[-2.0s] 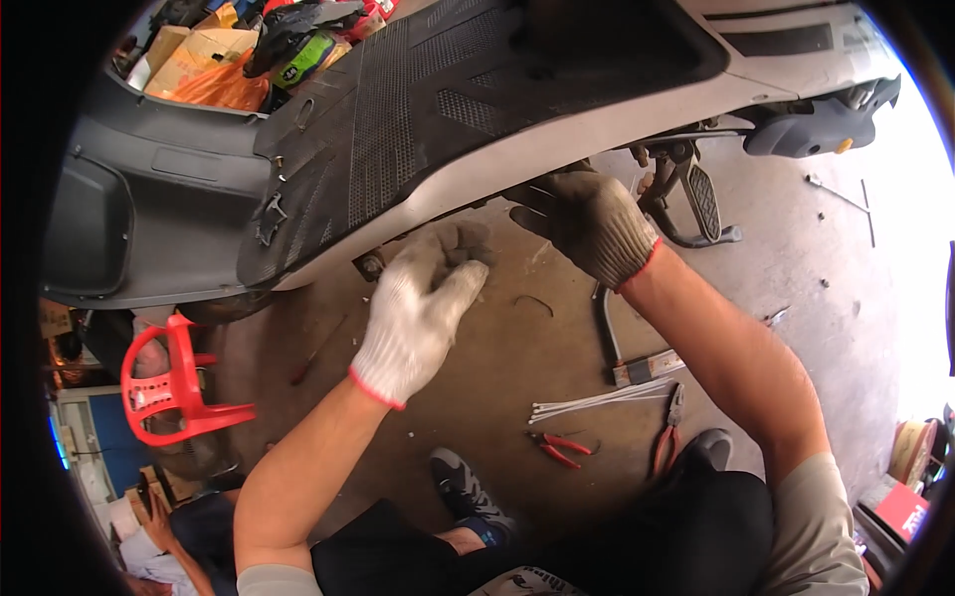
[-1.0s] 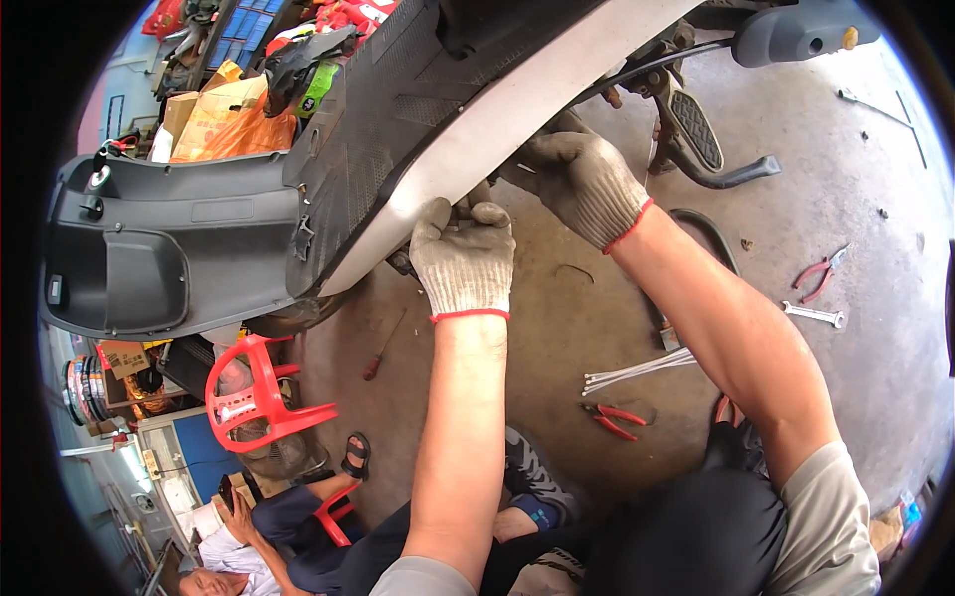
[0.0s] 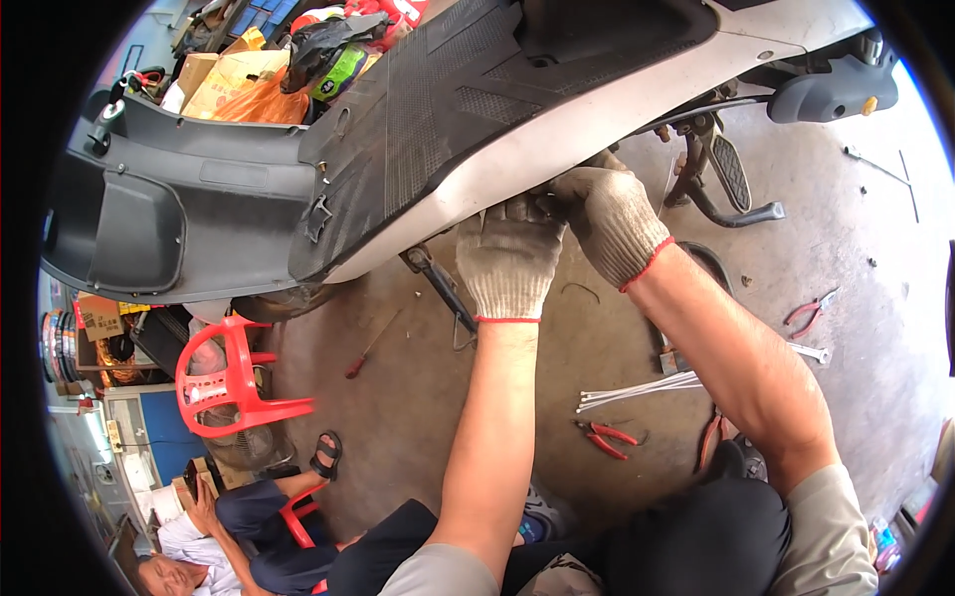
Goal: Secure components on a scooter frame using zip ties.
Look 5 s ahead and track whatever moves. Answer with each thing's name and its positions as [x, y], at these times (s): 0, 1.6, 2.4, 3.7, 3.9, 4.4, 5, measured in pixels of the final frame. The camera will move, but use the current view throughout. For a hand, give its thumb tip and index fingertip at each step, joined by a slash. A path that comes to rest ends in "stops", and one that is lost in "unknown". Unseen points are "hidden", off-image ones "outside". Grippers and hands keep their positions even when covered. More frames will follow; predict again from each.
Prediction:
white zip tie: [668, 174] [668, 174] [668, 174] [668, 174] [668, 174] [668, 174] [631, 191]
black plastic cover: [542, 197] [557, 185] [562, 182] [561, 170] [562, 168] [589, 157] [590, 156]
left hand: [477, 194]/[499, 165] [522, 195]/[523, 162] [504, 190]/[510, 155] [502, 196]/[498, 164] [512, 194]/[510, 164] stops
right hand: [559, 180]/[553, 147] [583, 162]/[560, 157] [607, 156]/[586, 135] [587, 137]/[580, 139] [581, 140]/[573, 141] [669, 212]/[654, 195] [633, 217]/[634, 208]

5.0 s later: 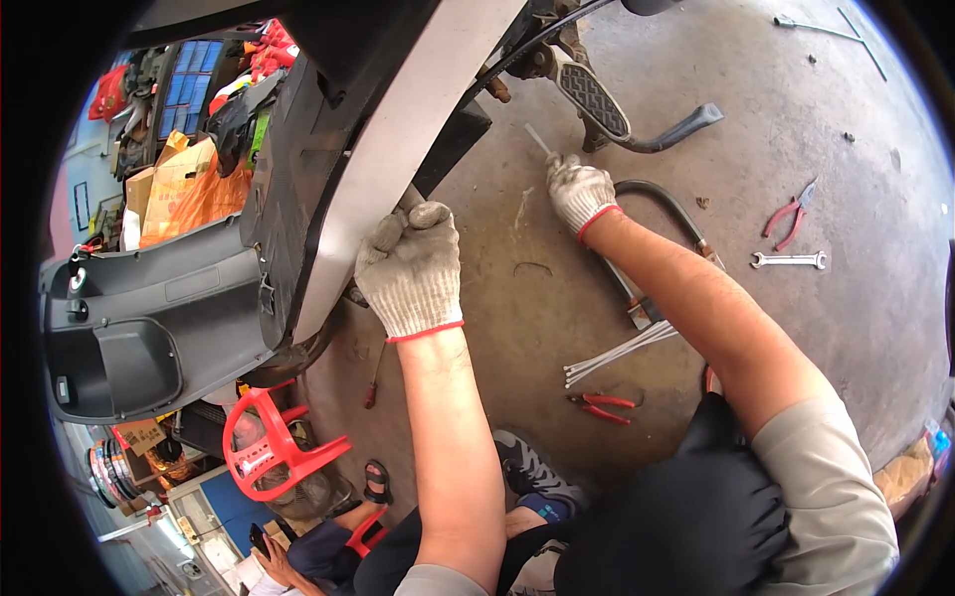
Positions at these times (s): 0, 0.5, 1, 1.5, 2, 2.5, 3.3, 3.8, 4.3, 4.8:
white zip tie: [546, 150] [564, 145] [540, 164] [543, 154] [558, 193] [528, 137] [547, 156] [549, 151] [483, 155] [513, 116]
left hand: [392, 219]/[374, 188] [397, 219]/[375, 187] [396, 218]/[369, 186] [394, 219]/[383, 190] [383, 216]/[379, 190] [391, 217]/[379, 187] [386, 216]/[381, 212] [389, 223]/[386, 218] [393, 216]/[386, 208] [391, 216]/[386, 201]
right hand: [562, 175]/[563, 163] [572, 172]/[571, 161] [562, 177]/[560, 168] [558, 179]/[547, 163] [560, 192]/[536, 181] [549, 151]/[540, 152] [534, 132]/[511, 131] [529, 122]/[507, 110] [507, 148]/[497, 140] [524, 130]/[521, 115]

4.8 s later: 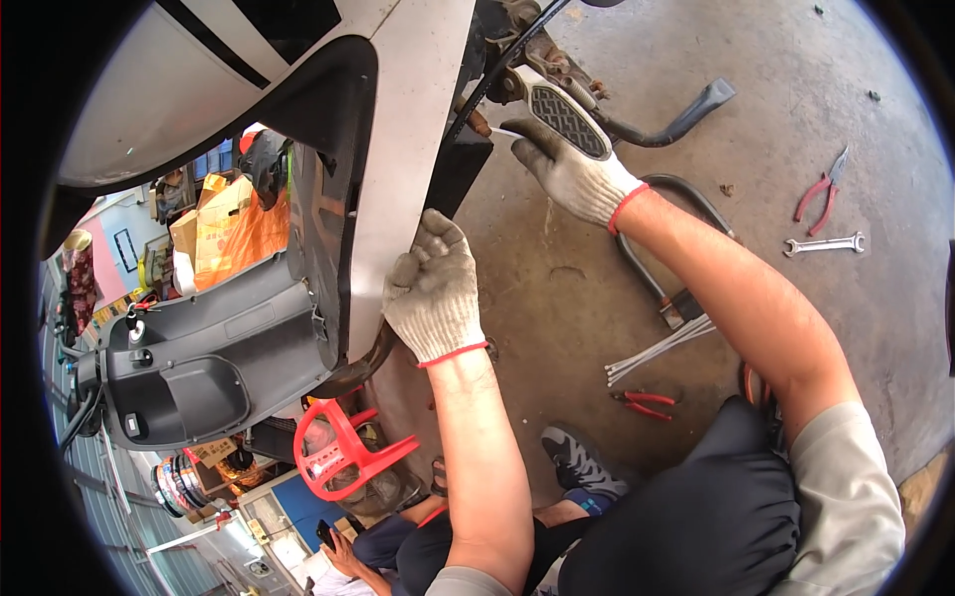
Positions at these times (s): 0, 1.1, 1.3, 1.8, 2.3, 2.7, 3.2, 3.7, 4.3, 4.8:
black plastic cover: [458, 174] [436, 187] [444, 194] [448, 185] [459, 175] [450, 180] [452, 179] [455, 172] [459, 175] [451, 176]
left hand: [409, 253]/[402, 241] [377, 248]/[375, 216] [387, 245]/[382, 216] [399, 245]/[385, 218] [414, 240]/[401, 207] [407, 241]/[393, 209] [411, 241]/[391, 216] [412, 245]/[389, 222] [408, 250]/[394, 215] [405, 253]/[391, 218]
right hand: [526, 145]/[523, 128] [491, 150]/[485, 135] [479, 155]/[476, 139] [454, 138]/[446, 128] [467, 149]/[465, 147] [454, 165]/[450, 144] [466, 151]/[453, 123] [493, 132]/[466, 128] [469, 121]/[459, 107] [457, 121]/[455, 120]

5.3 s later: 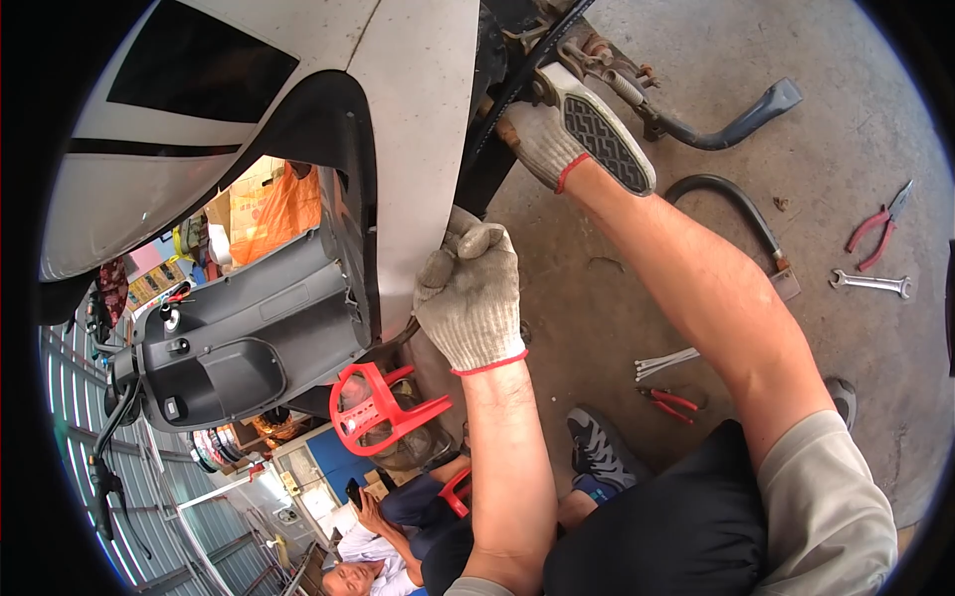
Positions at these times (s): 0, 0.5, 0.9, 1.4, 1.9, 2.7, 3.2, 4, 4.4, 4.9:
left hand: [432, 259]/[418, 221] [440, 256]/[417, 236] [434, 249]/[417, 233] [433, 257]/[412, 234] [431, 252]/[410, 227] [435, 254]/[415, 226] [434, 254]/[411, 228] [435, 254]/[414, 233] [443, 254]/[417, 229] [454, 250]/[427, 214]
right hand: [497, 114]/[496, 109] [504, 116]/[502, 110] [499, 119]/[481, 92] [503, 109]/[498, 113] [498, 101]/[491, 92] [508, 89]/[506, 76] [486, 116]/[488, 119] [518, 112]/[501, 94] [524, 115]/[509, 95] [536, 113]/[521, 96]

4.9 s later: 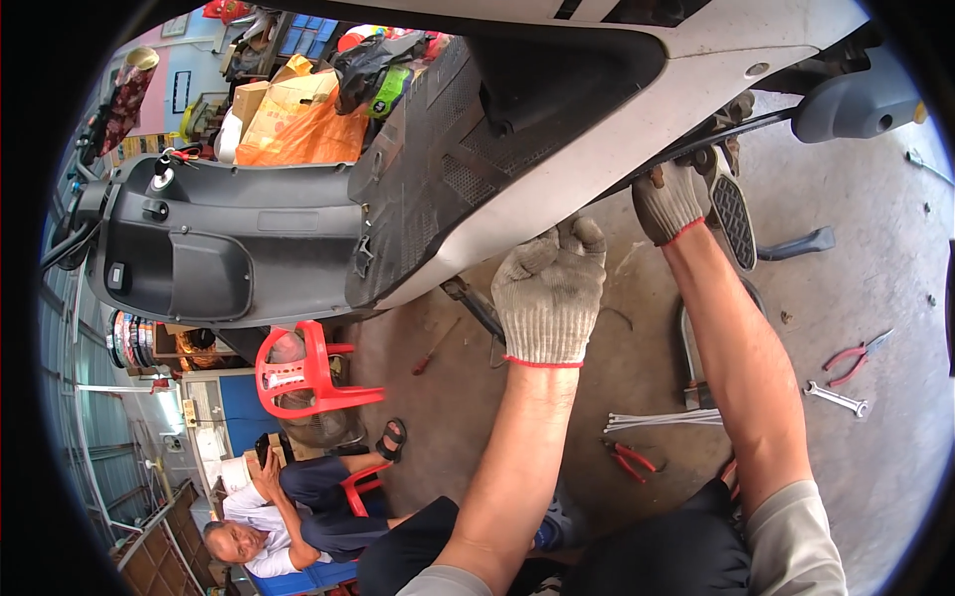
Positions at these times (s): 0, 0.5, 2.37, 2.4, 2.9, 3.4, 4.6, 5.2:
black plastic cover: [612, 189] [613, 192] [609, 195] [608, 195] [604, 193] [557, 206] [550, 210] [575, 200]
left hand: [545, 246]/[533, 201] [537, 235]/[537, 200] [544, 236]/[543, 202] [543, 235]/[541, 203] [533, 238]/[532, 200] [478, 220]/[525, 201] [445, 211]/[510, 205] [468, 213]/[520, 197]
right hand: [640, 165]/[630, 144] [636, 163]/[622, 145] [631, 163]/[625, 148] [630, 164]/[624, 150] [600, 161]/[592, 141] [589, 125]/[572, 125] [576, 145]/[564, 135] [586, 153]/[583, 144]

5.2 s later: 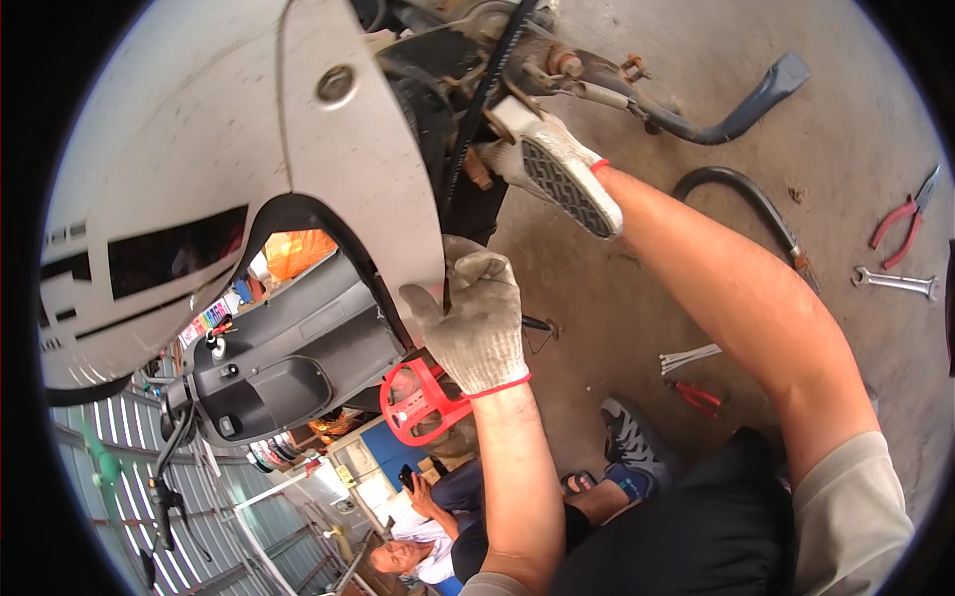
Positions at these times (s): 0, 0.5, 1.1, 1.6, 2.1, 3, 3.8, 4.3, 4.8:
black plastic cover: [473, 210] [480, 193] [458, 230] [444, 247] [447, 243] [453, 234] [472, 214] [464, 216] [462, 218]
left hand: [388, 288]/[419, 248] [429, 278]/[434, 251] [444, 256]/[443, 265] [445, 276]/[430, 270] [448, 270]/[435, 269] [463, 268]/[439, 256] [475, 246]/[468, 248] [470, 243]/[456, 248] [470, 249]/[447, 249]
right hand: [465, 152]/[467, 137] [528, 123]/[507, 113] [547, 107]/[543, 104] [543, 101]/[527, 100] [549, 101]/[536, 97] [536, 109]/[531, 101] [539, 106]/[531, 97] [526, 126]/[524, 117] [543, 119]/[524, 108]

